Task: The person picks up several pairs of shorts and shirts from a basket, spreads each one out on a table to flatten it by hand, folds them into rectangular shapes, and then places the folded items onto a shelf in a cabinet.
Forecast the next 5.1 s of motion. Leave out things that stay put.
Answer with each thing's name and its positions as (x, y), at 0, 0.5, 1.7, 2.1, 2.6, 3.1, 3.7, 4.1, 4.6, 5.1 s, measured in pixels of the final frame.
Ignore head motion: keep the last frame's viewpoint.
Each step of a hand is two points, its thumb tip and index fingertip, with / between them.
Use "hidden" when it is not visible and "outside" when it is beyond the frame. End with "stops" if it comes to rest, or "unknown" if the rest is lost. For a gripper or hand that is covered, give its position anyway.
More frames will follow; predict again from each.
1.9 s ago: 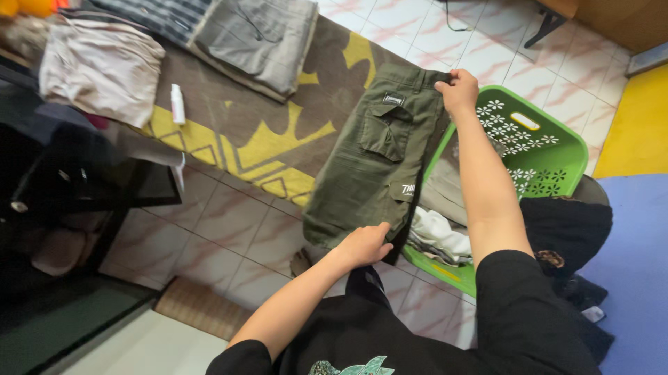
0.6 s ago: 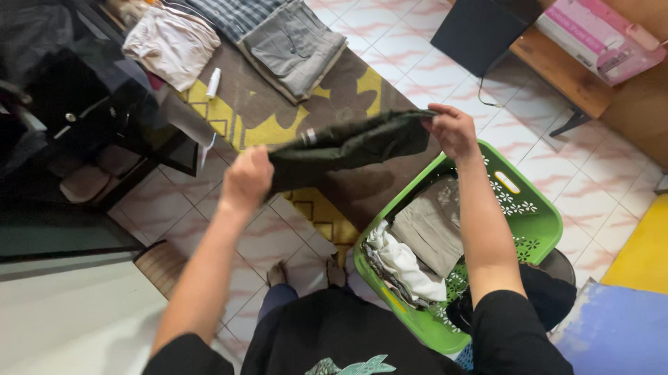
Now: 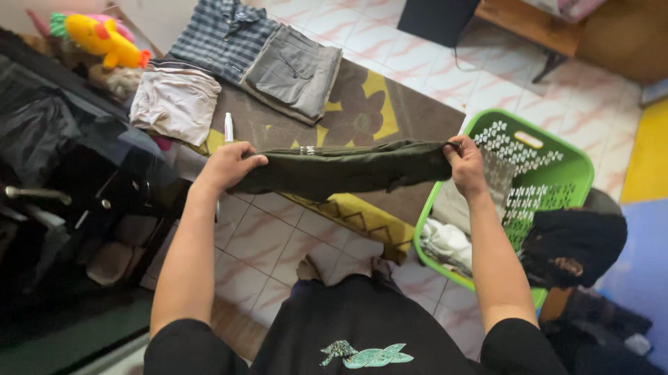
olive green cargo shorts: (342, 169) (350, 181) (351, 164) (349, 171) (351, 169) (350, 169) (351, 172) (351, 165) stops
left hand: (265, 160)/(254, 157) (319, 126)/(312, 120) (326, 175)/(325, 148) (286, 165)/(285, 142) (274, 188)/(267, 183) (273, 193)/(271, 178) (275, 183)/(266, 181) (289, 207)/(296, 187) (282, 179)/(279, 173) (272, 179)/(276, 170)
right hand: (443, 148)/(446, 146) (435, 174)/(440, 175) (332, 184)/(349, 157) (351, 190)/(361, 165) (307, 205)/(310, 198) (318, 211)/(321, 201) (322, 216)/(321, 208) (333, 206)/(333, 199) (338, 189)/(343, 191) (342, 189)/(347, 185)

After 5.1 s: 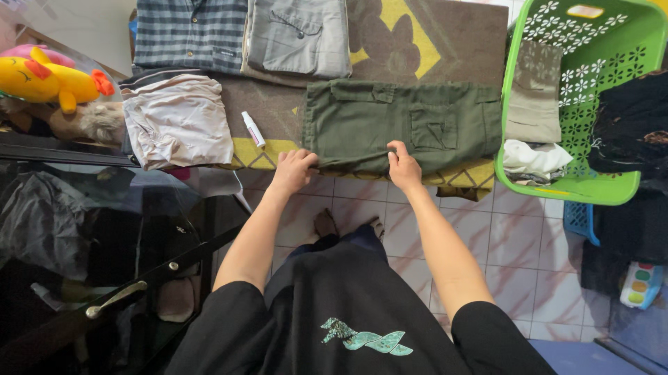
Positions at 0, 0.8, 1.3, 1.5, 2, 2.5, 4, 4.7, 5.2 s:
olive green cargo shorts: (397, 125) (397, 122) (394, 121) (397, 121) (394, 124) (394, 122) (437, 120) (438, 117) (447, 109)
left hand: (313, 172)/(315, 161) (320, 153)/(312, 149) (309, 151)/(298, 144) (304, 151)/(293, 139) (322, 166)/(316, 146) (317, 155)/(299, 150) (481, 160)/(484, 152) (473, 161)/(478, 152) (438, 75)/(439, 65)
right hand: (390, 153)/(392, 145) (390, 149)/(396, 147) (349, 184)/(349, 154) (348, 185)/(347, 156) (365, 181)/(373, 152) (363, 180)/(378, 157) (409, 169)/(406, 169) (406, 186)/(415, 191) (472, 136)/(527, 92)

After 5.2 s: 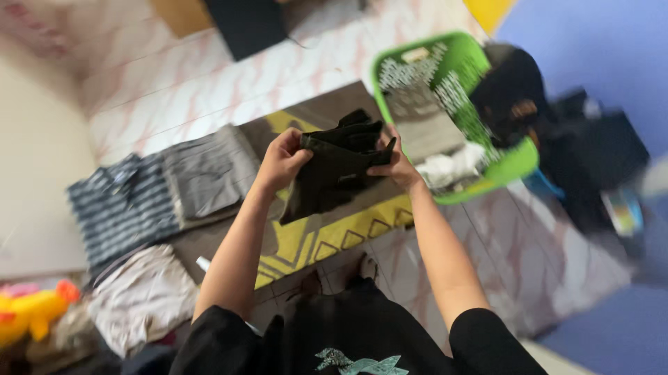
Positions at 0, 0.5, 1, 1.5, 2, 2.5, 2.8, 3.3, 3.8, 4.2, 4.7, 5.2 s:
olive green cargo shorts: (336, 165) (242, 175) (321, 194) (332, 187) (333, 187) (298, 176) (216, 185) (178, 179) (202, 170) (203, 170) (167, 166) (185, 166)
left hand: (310, 149)/(306, 142) (193, 170)/(189, 158) (265, 174)/(263, 171) (301, 159)/(286, 173) (282, 162)/(284, 175) (251, 173)/(253, 178) (153, 180)/(152, 180) (115, 149)/(121, 156) (163, 147)/(163, 156) (155, 150)/(163, 160) (146, 169)/(120, 167) (188, 196)/(152, 188)
right hand: (369, 172)/(390, 122) (288, 160)/(292, 143) (326, 149)/(330, 143) (330, 152)/(345, 135) (330, 149)/(335, 146) (315, 141)/(325, 135) (237, 139)/(247, 132) (194, 129)/(205, 126) (205, 130)/(219, 113) (214, 131)/(229, 122) (184, 148)/(182, 121) (166, 177)/(146, 147)

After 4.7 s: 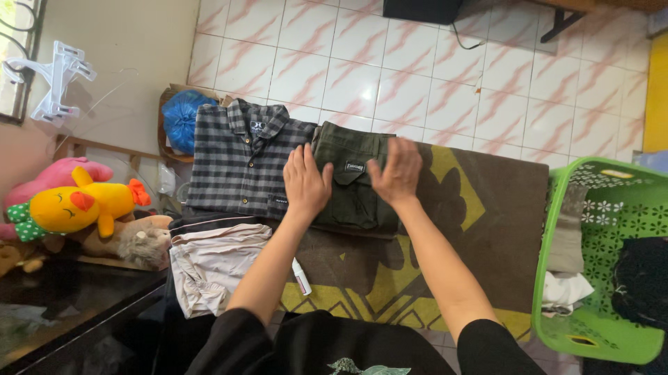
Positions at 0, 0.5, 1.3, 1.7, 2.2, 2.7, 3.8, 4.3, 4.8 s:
olive green cargo shorts: (353, 177) (361, 180) (360, 182) (348, 178) (359, 172) (360, 172) (374, 206) stops
left hand: (330, 167)/(305, 147) (343, 207)/(315, 179) (342, 215)/(324, 189) (338, 211)/(332, 204) (340, 187)/(344, 181) (350, 209)/(353, 186) (470, 305)/(471, 278) (562, 356)/(580, 333) (556, 317)/(558, 292)
right hand: (371, 162)/(393, 140) (330, 172)/(330, 131) (377, 221)/(400, 183) (373, 197)/(377, 183) (374, 192)/(372, 188) (366, 212)/(365, 190) (483, 306)/(518, 294) (583, 374)/outside (589, 343)/(624, 341)

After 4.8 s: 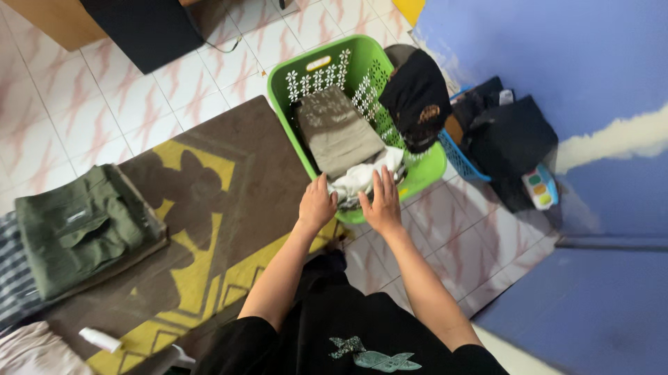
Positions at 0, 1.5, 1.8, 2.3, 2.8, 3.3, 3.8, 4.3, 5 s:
beige shorts with orange waistband lining: (338, 130) (342, 110) (358, 111) (301, 90) (280, 118) (283, 211) (226, 267) (176, 285) (241, 231)
left hand: (336, 193)/(323, 173) (368, 150)/(367, 145) (382, 140)/(369, 138) (301, 106)/(297, 95) (273, 96)/(270, 92) (272, 261)/(267, 211) outside/(139, 335) outside/(39, 362) (155, 272)/(144, 272)
right hand: (360, 194)/(376, 170) (349, 123)/(355, 113) (357, 99)/(353, 92) (322, 77)/(316, 70) (319, 131)/(297, 108) (285, 186)/(249, 129) (285, 186)/(274, 182) (281, 206)/(274, 198) (303, 144)/(308, 120)

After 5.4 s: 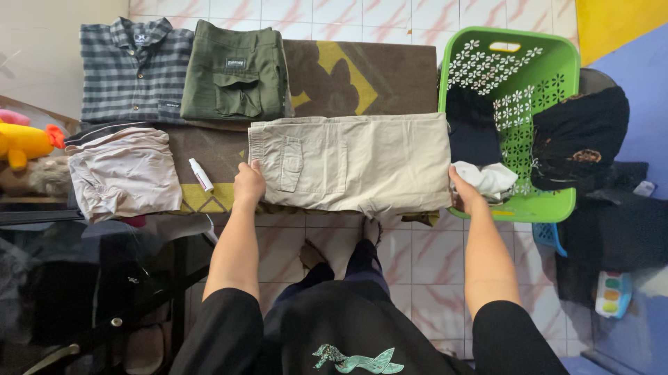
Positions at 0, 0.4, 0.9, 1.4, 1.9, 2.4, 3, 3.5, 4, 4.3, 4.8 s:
olive green cargo shorts: (236, 75) (236, 75) (236, 75) (236, 75) (236, 75) (236, 75) (224, 77) (217, 73) (191, 67) (180, 125) (196, 236)
beige shorts with orange waistband lining: (352, 165) (360, 162) (401, 129) (396, 152) (372, 163) (368, 162) (358, 165) stops
stack of folded gray shorts: (236, 123) (236, 123) (236, 123) (236, 123) (236, 123) (236, 123) (256, 137) (253, 143) (241, 130) (250, 175) (273, 242)
left hand: (257, 162)/(248, 170) (270, 167)/(260, 172) (283, 127)/(279, 121) (282, 159)/(277, 160) (314, 171)/(295, 148) (266, 164)/(254, 154) (200, 90)/(182, 97) (203, 86)/(208, 97) (172, 93)/(179, 88) (143, 164)/(150, 141) (163, 289)/(185, 260)
right hand: (449, 165)/(441, 177) (455, 168)/(448, 169) (518, 141)/(523, 124) (500, 155)/(511, 151) (414, 169)/(433, 150) (366, 176)/(378, 151) (260, 87)/(291, 78) (261, 89)/(269, 90) (244, 68)/(246, 63) (257, 108)/(251, 109) (261, 172)/(248, 175)

